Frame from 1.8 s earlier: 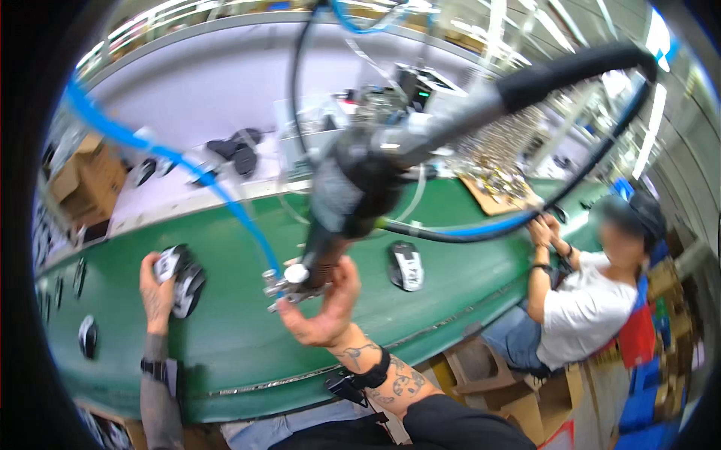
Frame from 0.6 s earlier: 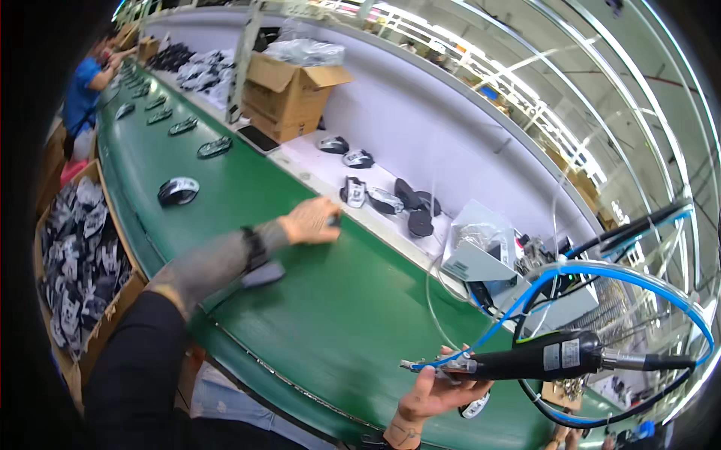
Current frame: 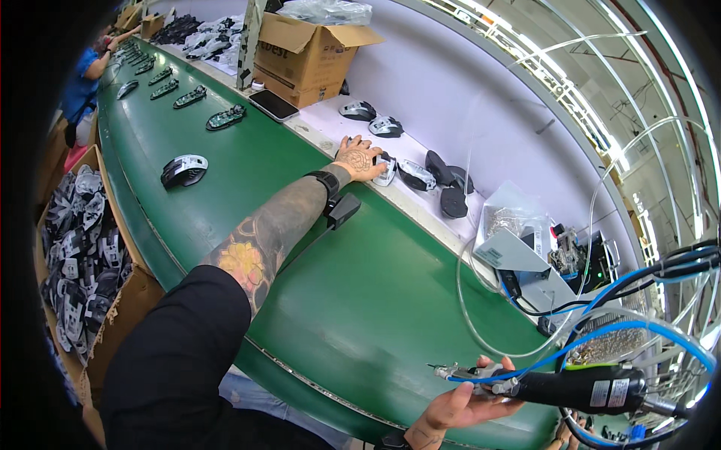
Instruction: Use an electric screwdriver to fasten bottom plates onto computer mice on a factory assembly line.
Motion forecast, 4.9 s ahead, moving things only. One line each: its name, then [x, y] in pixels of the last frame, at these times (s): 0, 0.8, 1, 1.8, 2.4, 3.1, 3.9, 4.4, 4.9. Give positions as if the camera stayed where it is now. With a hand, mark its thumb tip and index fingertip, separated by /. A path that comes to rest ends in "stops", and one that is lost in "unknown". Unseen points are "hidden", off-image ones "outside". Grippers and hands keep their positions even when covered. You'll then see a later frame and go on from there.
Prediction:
black electric screwdriver: [558, 387] [561, 391] [561, 392] [552, 372] [562, 379] [466, 365] [541, 373] [547, 379] hidden
black and silver mouse top shell: [184, 171] [184, 171] [184, 171] [184, 171] [232, 119] [243, 110] [266, 163] [267, 168] [263, 197]
black and silver mouse top shell: [416, 175] [416, 195] stops
black mouse bottom plate with circuit board: [225, 117] [225, 117] [225, 117] [225, 117] [225, 117] [242, 110] [261, 177] [265, 179] hidden
left hand: [385, 167]/[379, 151] [414, 186]/[411, 194] [394, 201]/[395, 177] [236, 183]/[237, 169] [234, 136]/[235, 107] [251, 125]/[244, 102] [280, 178]/[272, 145] [286, 178]/[274, 147] [299, 203]/[300, 170]
right hand: [471, 383]/[530, 383] [475, 384]/[533, 382] [479, 386]/[533, 383] [473, 377]/[530, 371] [466, 379]/[519, 374] [462, 382]/[516, 375] [452, 382]/[515, 370] [451, 381]/[512, 368] [485, 388]/[504, 366]

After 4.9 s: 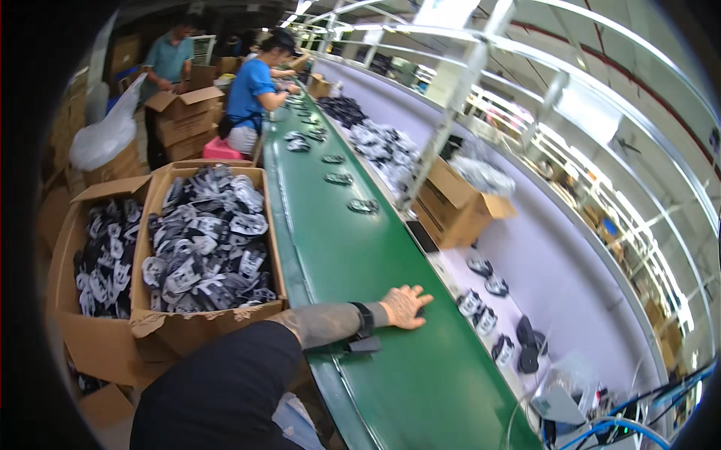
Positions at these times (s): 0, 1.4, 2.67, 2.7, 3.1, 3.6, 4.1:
black and silver mouse top shell: [410, 307] [455, 403] [451, 414] [451, 416] [452, 421] [452, 422] [453, 390]
black mouse bottom plate with circuit board: hidden [460, 409] [455, 420] [455, 421] [456, 427] [453, 431] [458, 395]
left hand: [421, 320]/[430, 295] [475, 388]/[477, 403] [470, 405]/[476, 413] [470, 406]/[476, 415] [471, 412]/[479, 420] [473, 419]/[482, 422] [469, 379]/[478, 379]
right hand: outside outside/[618, 445] outside outside outside outside outside

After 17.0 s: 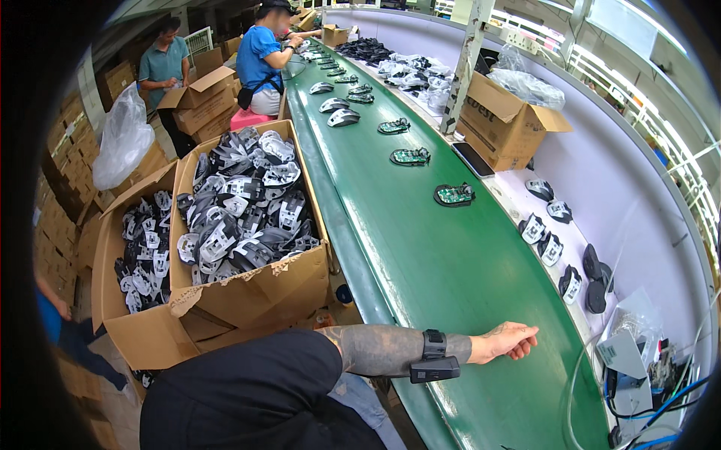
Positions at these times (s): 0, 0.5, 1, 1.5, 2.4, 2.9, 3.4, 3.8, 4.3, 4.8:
black electric screwdriver: hidden hidden outside [599, 438] [614, 447] outside outside [642, 425] [635, 418] [622, 438]
black and silver mouse top shell: [532, 229] [532, 229] [532, 229] [532, 229] [473, 199] [472, 200] [472, 219] [472, 209] [507, 312] [507, 354]
black mouse bottom plate with circuit board: [454, 195] [454, 195] [454, 195] [454, 195] [470, 209] [469, 209] [468, 228] [487, 263] [515, 324] [515, 355]
left hand: [536, 327]/[531, 345] [529, 279]/[527, 289] [418, 154]/[413, 152] [525, 215]/[522, 203] [469, 212]/[479, 188] [468, 214]/[475, 187] [484, 221]/[472, 203] [474, 214]/[476, 197] [524, 301]/[529, 300] [529, 337]/[539, 343]

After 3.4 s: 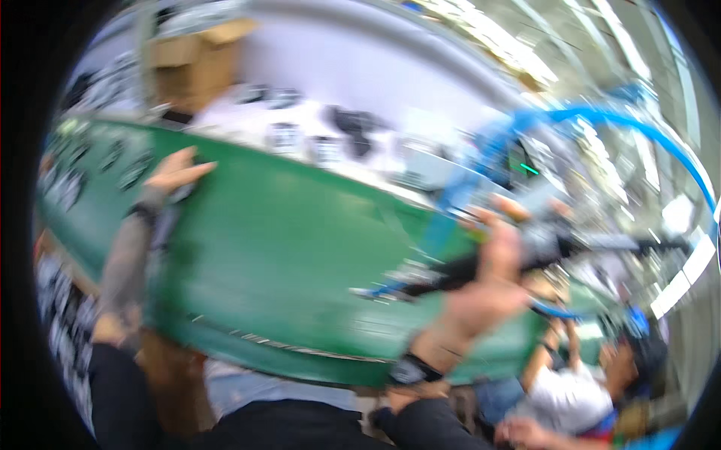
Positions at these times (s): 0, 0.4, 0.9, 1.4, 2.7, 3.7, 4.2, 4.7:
black electric screwdriver: [490, 259] [485, 225] [465, 224] [473, 249] [469, 245] [464, 249] [469, 253] [487, 258]
black and silver mouse top shell: [186, 177] [193, 164] [255, 228] [294, 257] [299, 268] [296, 265] [299, 273] [308, 276]
black mouse bottom plate with circuit board: [184, 189] [209, 205] [259, 236] [290, 257] [296, 268] [294, 265] [297, 274] [307, 278]
left hand: [199, 167]/[184, 161] [199, 166]/[193, 149] [264, 205]/[273, 198] [297, 229]/[315, 223] [305, 238]/[323, 240] [303, 237]/[318, 236] [307, 244]/[327, 245] [318, 247]/[340, 248]
right hand: [483, 225]/[542, 206] [452, 199]/[481, 175] [439, 200]/[459, 181] [502, 210]/[506, 183] [498, 212]/[508, 185] [496, 218]/[505, 187] [501, 229]/[510, 198] [494, 224]/[495, 196]

